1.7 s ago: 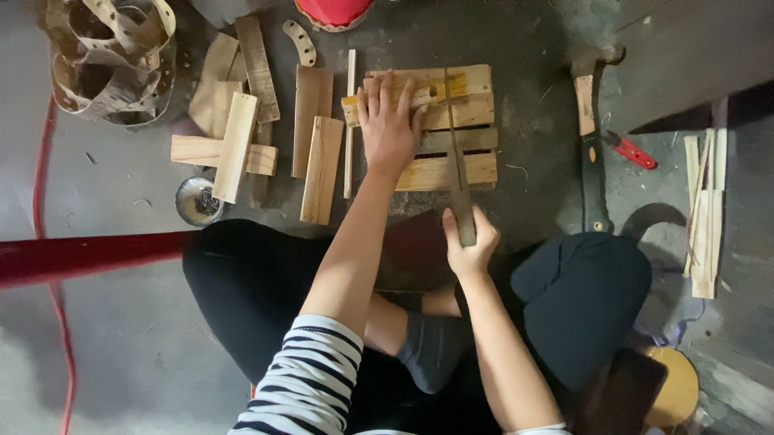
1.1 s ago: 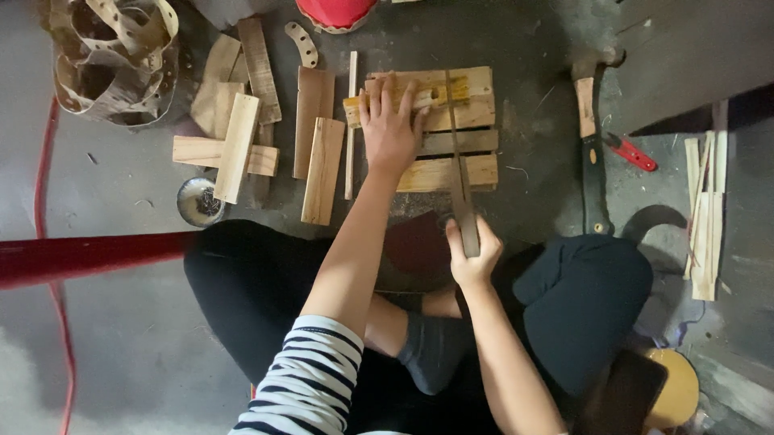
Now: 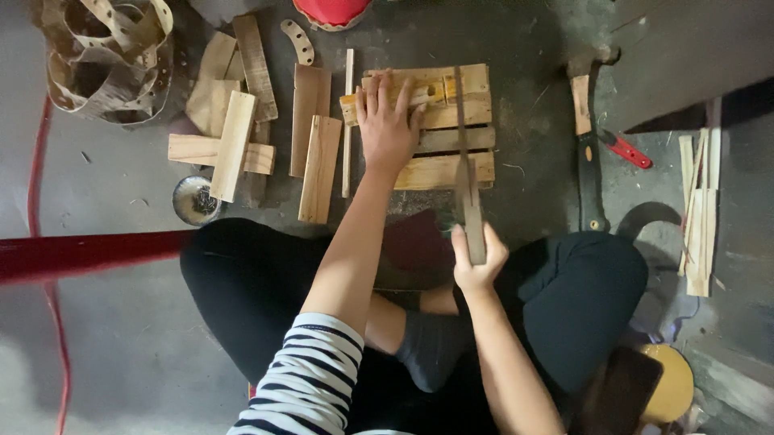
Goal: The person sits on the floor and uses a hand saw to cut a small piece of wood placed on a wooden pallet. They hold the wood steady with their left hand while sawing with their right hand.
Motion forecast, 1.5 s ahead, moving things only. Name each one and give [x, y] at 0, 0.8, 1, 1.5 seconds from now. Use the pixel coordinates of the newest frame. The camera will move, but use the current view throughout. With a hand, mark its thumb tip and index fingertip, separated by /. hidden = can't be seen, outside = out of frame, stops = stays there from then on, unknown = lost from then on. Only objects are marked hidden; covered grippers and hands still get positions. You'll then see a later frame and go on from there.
hand saw with wooden handle: [466, 162] [532, 139] [534, 136] [533, 144]
right hand: [458, 227]/[465, 245] [513, 198]/[515, 209] [516, 193]/[523, 211] [543, 188]/[537, 202]

